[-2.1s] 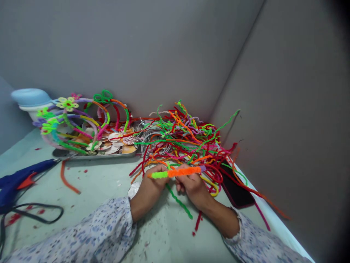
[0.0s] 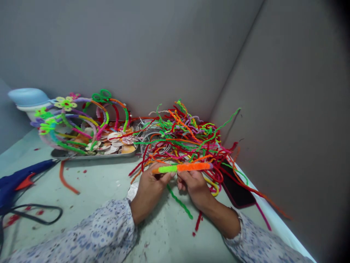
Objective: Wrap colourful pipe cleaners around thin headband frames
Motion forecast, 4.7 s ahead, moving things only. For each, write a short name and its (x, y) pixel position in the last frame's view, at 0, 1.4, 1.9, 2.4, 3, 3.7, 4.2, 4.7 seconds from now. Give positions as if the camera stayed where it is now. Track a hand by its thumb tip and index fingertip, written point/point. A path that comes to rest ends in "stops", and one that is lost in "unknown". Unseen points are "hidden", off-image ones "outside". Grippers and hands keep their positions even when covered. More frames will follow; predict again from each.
headband wrapped in orange, lime and purple pipe cleaners: (186, 167) (183, 157) (182, 159) (180, 159) (180, 160) (178, 157) (182, 161) (180, 158)
left hand: (173, 172)/(174, 171) (175, 171)/(177, 177) (173, 172)/(173, 180) (173, 173)/(170, 182) stops
right hand: (179, 171)/(180, 184) (178, 168)/(178, 177) (177, 170)/(177, 177) (176, 171)/(176, 177) (177, 171)/(176, 178) (177, 172)/(177, 178) (177, 169)/(178, 179) (177, 170)/(177, 177)

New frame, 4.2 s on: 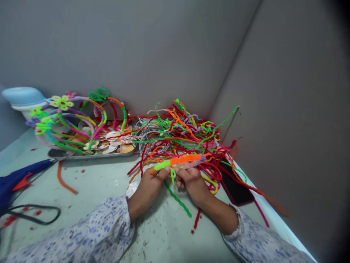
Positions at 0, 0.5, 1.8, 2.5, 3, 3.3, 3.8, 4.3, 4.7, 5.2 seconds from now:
headband wrapped in orange, lime and purple pipe cleaners: (180, 160) (179, 157) (183, 163) (186, 170) (185, 168) (184, 167) (180, 166) (180, 165) (177, 164) (174, 168)
left hand: (172, 169)/(167, 181) (172, 170)/(168, 181) (170, 171)/(172, 178) (169, 177)/(173, 177) (170, 174)/(173, 173) (172, 172)/(172, 175) (170, 171)/(169, 175) (170, 170)/(172, 173) (168, 170)/(168, 177) (168, 170)/(171, 175)
right hand: (176, 168)/(177, 178) (176, 169)/(175, 175) (177, 169)/(178, 181) (178, 168)/(178, 173) (178, 170)/(177, 176) (176, 169)/(176, 178) (175, 170)/(176, 182) (175, 168)/(176, 182) (174, 169)/(176, 186) (174, 173)/(176, 187)

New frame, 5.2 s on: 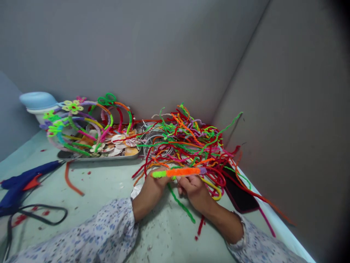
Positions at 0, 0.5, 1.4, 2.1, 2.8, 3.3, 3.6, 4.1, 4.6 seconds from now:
headband wrapped in orange, lime and purple pipe cleaners: (178, 172) (180, 174) (185, 170) (184, 163) (184, 166) (181, 164) (179, 168) (183, 162) (181, 161)
right hand: (178, 177)/(180, 191) (178, 176)/(180, 189) (180, 172)/(180, 185) (179, 173)/(179, 184) (178, 172)/(178, 184) (176, 173)/(178, 186) (175, 175)/(179, 190) (178, 171)/(179, 182) (177, 173)/(178, 183)

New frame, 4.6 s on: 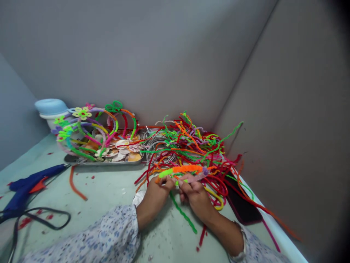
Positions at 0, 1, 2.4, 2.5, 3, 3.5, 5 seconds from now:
left hand: (173, 181)/(172, 188) (175, 181)/(176, 179) (177, 181)/(180, 181) (177, 181)/(179, 182) (176, 180)/(177, 186) (176, 181)/(177, 188) (178, 182)/(175, 190)

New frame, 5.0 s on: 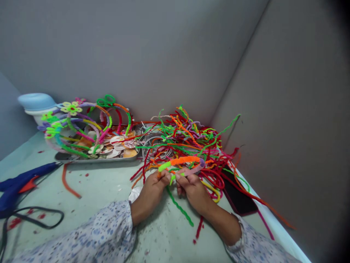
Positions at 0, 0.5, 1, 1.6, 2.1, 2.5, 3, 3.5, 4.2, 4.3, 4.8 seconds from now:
headband wrapped in orange, lime and purple pipe cleaners: (180, 160) (179, 157) (185, 163) (185, 161) (183, 160) (181, 162) (182, 165) (178, 174) (171, 184) (171, 183) (179, 164)
left hand: (174, 177)/(171, 184) (173, 177)/(173, 186) (172, 176)/(176, 176) (175, 179)/(176, 179) (175, 180)/(174, 180) (174, 180)/(172, 181) (174, 176)/(172, 180) (175, 177)/(176, 181) (173, 179)/(164, 189) (172, 178)/(164, 189) (174, 175)/(168, 185)
right hand: (177, 174)/(178, 183) (177, 174)/(178, 185) (178, 173)/(180, 182) (178, 173)/(178, 180) (178, 173)/(177, 181) (177, 174)/(177, 183) (177, 174)/(178, 183) (177, 177)/(179, 190) (178, 183)/(175, 182) (178, 182)/(175, 183) (177, 174)/(178, 184)

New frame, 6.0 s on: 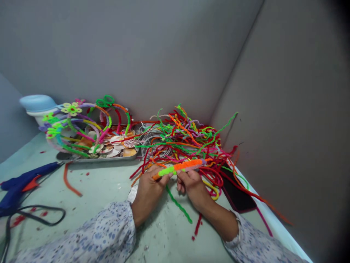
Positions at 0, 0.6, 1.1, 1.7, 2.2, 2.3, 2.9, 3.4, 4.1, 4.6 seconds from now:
headband wrapped in orange, lime and purple pipe cleaners: (183, 166) (180, 164) (177, 166) (177, 166) (177, 163) (177, 162) (176, 156) (180, 159) stops
left hand: (171, 174)/(173, 176) (172, 173)/(175, 176) (172, 173)/(170, 183) (171, 174)/(169, 185) (171, 174)/(167, 183) (172, 173)/(168, 183) (174, 174)/(172, 184) stops

